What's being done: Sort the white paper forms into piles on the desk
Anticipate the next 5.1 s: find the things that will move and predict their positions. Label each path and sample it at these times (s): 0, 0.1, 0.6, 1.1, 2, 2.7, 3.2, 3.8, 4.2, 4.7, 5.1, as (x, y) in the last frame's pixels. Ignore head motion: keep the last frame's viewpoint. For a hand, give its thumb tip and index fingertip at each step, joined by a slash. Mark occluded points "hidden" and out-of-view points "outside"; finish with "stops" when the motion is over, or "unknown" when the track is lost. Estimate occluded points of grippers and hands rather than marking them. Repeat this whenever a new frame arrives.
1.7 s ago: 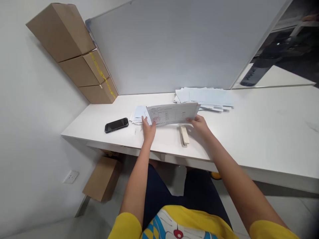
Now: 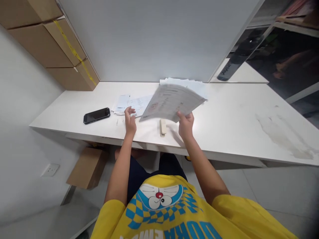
white form with red stamp: (172, 104) (169, 114) (177, 156) (183, 147) (183, 139) (189, 91) (188, 88) stops
white printed form sheets: (141, 104) (141, 104) (141, 104) (141, 104) (141, 104) (141, 104) (141, 104) (141, 104) (158, 100) (165, 92) (164, 96)
left hand: (135, 113)/(132, 108) (138, 114)/(136, 108) (143, 116)/(145, 111) (169, 135)/(173, 124) (168, 135)/(170, 125) (163, 137)/(166, 123) (164, 134)/(167, 122) (135, 115)/(136, 111) (140, 117)/(144, 112) (139, 110)/(138, 112) (132, 108)/(134, 112)
right hand: (179, 113)/(177, 108) (179, 126)/(176, 120) (195, 155)/(191, 150) (200, 150)/(200, 146) (200, 137)/(196, 134) (201, 96)/(201, 93) (194, 97)/(204, 91) (200, 92)/(204, 89) (171, 101)/(169, 103) (175, 106)/(176, 102) (174, 108)/(174, 102)

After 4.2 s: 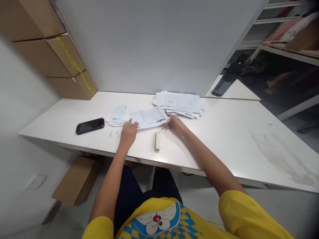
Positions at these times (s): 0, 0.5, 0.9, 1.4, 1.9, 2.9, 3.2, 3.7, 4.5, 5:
white printed form sheets: (149, 118) (155, 113) (155, 115) (152, 118) (153, 115) (153, 114) (155, 114) (170, 168) (174, 176) (176, 166)
left hand: (135, 129)/(140, 124) (134, 122)/(133, 124) (127, 120)/(129, 124) (145, 129)/(143, 131) (138, 121)/(131, 111) (134, 120)/(134, 118) (135, 120)/(134, 117) (141, 124)/(142, 121) (138, 125)/(141, 123) (138, 125)/(141, 124)
right hand: (166, 115)/(164, 116) (171, 120)/(172, 115) (170, 122)/(170, 115) (165, 117)/(164, 117) (167, 118)/(165, 114) (168, 118)/(166, 115) (173, 114)/(171, 112) (192, 177)/(187, 172) (198, 180)/(192, 173) (196, 176)/(193, 169)

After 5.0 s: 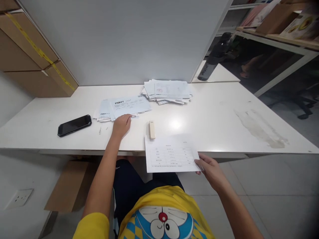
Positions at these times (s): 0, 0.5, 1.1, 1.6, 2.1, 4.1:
white printed form sheets: (172, 153) (172, 144) (168, 143) (169, 142) (169, 143) (173, 88)
PONY form with QR code: (131, 106) (131, 106) (131, 106) (131, 106) (131, 106) (142, 100)
left hand: (128, 118)/(132, 117) (164, 138)/(166, 126) (160, 136)/(164, 128) (160, 134)/(164, 128) (144, 124)/(149, 118) (137, 112)/(133, 103)
right hand: (193, 159)/(188, 153) (192, 151)/(189, 147) (189, 145)/(187, 143) (189, 145)/(186, 142) (189, 146)/(187, 144) (161, 103)/(157, 101)

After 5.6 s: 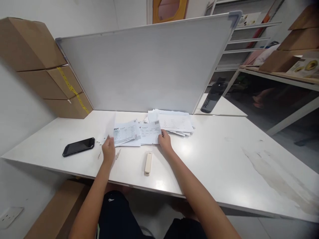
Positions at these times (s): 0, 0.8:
PONY form with QR code: (148, 133) (146, 125)
thin white paper sheet: (110, 127) (138, 137)
left hand: (115, 138)/(116, 135) (137, 148)/(139, 139)
right hand: (159, 136)/(157, 131) (153, 138)/(150, 134)

